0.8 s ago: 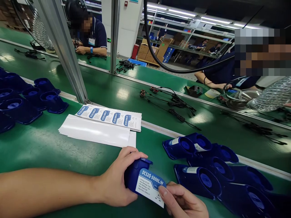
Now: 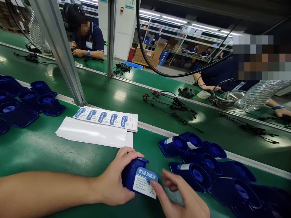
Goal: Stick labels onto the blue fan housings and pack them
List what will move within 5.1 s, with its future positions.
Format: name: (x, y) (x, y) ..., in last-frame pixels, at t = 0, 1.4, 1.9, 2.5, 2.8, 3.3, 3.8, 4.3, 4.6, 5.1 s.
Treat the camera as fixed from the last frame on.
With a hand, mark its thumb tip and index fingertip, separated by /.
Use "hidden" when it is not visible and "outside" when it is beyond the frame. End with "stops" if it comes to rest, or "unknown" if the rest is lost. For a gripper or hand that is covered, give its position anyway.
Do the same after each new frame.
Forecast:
blue fan housing: (135, 174) (141, 176) (143, 170) (141, 175) (141, 182) (142, 184) (141, 188) (139, 184) (140, 188) (142, 193)
blue and white product label: hidden (147, 183) (147, 173) (145, 178) (145, 185) (146, 188) (146, 191) (144, 185) (144, 190) (147, 195)
left hand: (131, 191)/(145, 158) (139, 187)/(142, 160) (137, 185)/(140, 153) (137, 184)/(145, 161) (139, 192)/(149, 173) (142, 197)/(148, 178) (139, 201)/(144, 184) (141, 198)/(140, 176) (140, 202)/(143, 180) (143, 205)/(147, 181)

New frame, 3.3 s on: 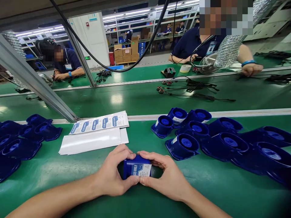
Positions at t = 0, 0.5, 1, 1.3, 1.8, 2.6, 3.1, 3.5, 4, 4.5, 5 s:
blue fan housing: (137, 168) (136, 172) (136, 170) (137, 172) (138, 175) (140, 179) (138, 173) (142, 170) (140, 161) (140, 165) (139, 169)
blue and white product label: (141, 170) (141, 172) (140, 169) (141, 173) (143, 175) (144, 181) (140, 174) (145, 179) (144, 164) (144, 168) (144, 170)
left hand: (139, 178)/(137, 160) (138, 183)/(136, 167) (139, 180)/(133, 163) (139, 184)/(136, 164) (141, 185)/(139, 164) (139, 166)/(144, 166) (132, 161)/(134, 153) (139, 185)/(137, 152) (141, 184)/(131, 142) (140, 191)/(137, 149) (143, 195)/(141, 156)
right hand: (140, 181)/(139, 156) (143, 171)/(145, 165) (139, 182)/(137, 157) (139, 187)/(138, 162) (141, 190)/(139, 166) (143, 183)/(141, 171) (143, 159)/(140, 166) (151, 156)/(142, 157) (141, 179)/(141, 148) (137, 176)/(137, 152) (138, 180)/(134, 159)

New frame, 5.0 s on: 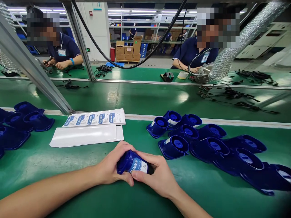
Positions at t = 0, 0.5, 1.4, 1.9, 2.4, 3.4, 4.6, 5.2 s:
blue fan housing: (133, 165) (132, 163) (134, 163) (134, 159) (134, 160) (135, 162) (135, 170) (132, 169)
blue and white product label: (138, 166) (138, 168) (140, 166) (139, 164) (141, 162) (139, 164) (139, 173) (138, 173)
left hand: (135, 189)/(136, 152) (136, 184)/(135, 152) (138, 179)/(136, 151) (139, 180)/(136, 146) (137, 178)/(135, 149) (136, 177)/(132, 149) (134, 189)/(134, 158) (132, 188)/(133, 157)
right hand: (132, 175)/(129, 155) (137, 160)/(131, 150) (129, 172)/(129, 149) (138, 151)/(131, 153) (130, 171)/(132, 148) (132, 177)/(134, 146) (142, 156)/(137, 157) (143, 166)/(139, 161)

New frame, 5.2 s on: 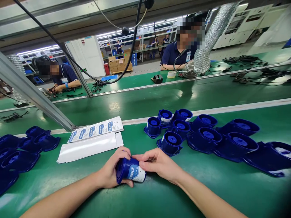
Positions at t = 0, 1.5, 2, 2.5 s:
blue fan housing: (131, 171) (127, 169) (129, 160) (130, 159)
blue and white product label: (136, 174) (129, 172) (128, 164) (129, 162)
left hand: (134, 191)/(130, 160) (119, 188)/(130, 145) (113, 155)/(129, 141) (117, 150)/(128, 141)
right hand: (139, 166)/(137, 163) (145, 165)/(138, 155) (135, 167)/(136, 151) (135, 163)/(136, 141)

